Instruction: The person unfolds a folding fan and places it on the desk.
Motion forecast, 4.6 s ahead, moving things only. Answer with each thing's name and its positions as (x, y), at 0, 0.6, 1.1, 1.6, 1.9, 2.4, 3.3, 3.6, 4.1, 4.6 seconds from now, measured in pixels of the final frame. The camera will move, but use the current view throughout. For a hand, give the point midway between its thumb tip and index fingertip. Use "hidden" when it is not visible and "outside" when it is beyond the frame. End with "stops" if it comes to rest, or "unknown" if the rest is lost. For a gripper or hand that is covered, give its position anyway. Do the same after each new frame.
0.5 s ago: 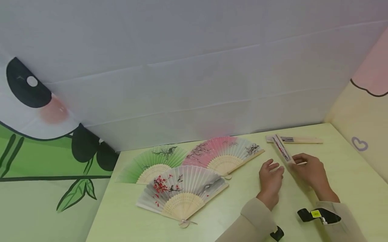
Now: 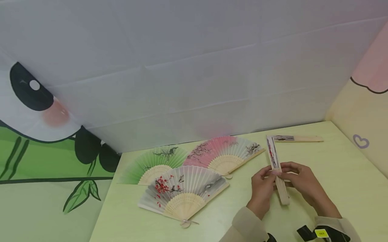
white folding fan with red blossoms and gray wash: (277, 171) (269, 175) (265, 171) (265, 167) (265, 167) (268, 168) (278, 170) (282, 175) (282, 177) (279, 180)
left hand: (270, 167) (260, 172) (245, 173) (235, 175) (231, 177) (232, 180) (238, 190) (241, 193) (246, 198) (243, 203)
right hand: (272, 168) (267, 172) (272, 170) (278, 170) (283, 172) (289, 178) (294, 185) (296, 186) (296, 186) (299, 186)

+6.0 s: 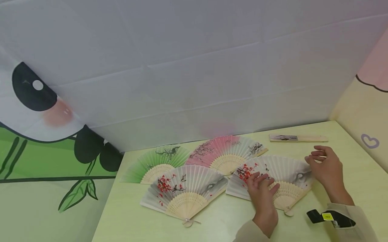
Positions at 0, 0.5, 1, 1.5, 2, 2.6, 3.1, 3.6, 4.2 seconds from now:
white folding fan with birds, butterfly and flowers: (299, 138) (299, 138) (299, 138) (298, 138) (298, 144) (296, 148) (283, 168) (277, 182) (271, 187)
left hand: (259, 175) (266, 165) (270, 157) (269, 155) (269, 156) (272, 160) (270, 167) (270, 179) (262, 186)
right hand: (305, 152) (300, 140) (296, 135) (295, 136) (296, 144) (292, 149) (280, 168) (272, 184) (268, 187)

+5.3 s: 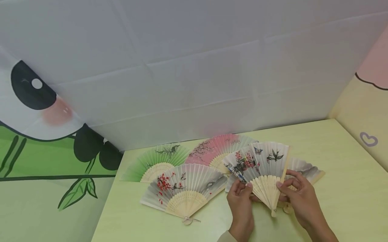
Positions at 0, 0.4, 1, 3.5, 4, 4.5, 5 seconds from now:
white folding fan with birds, butterfly and flowers: (263, 176) (268, 172) (279, 167) hidden hidden (364, 199) (364, 199)
right hand: (274, 176) (286, 178) (305, 181) unknown

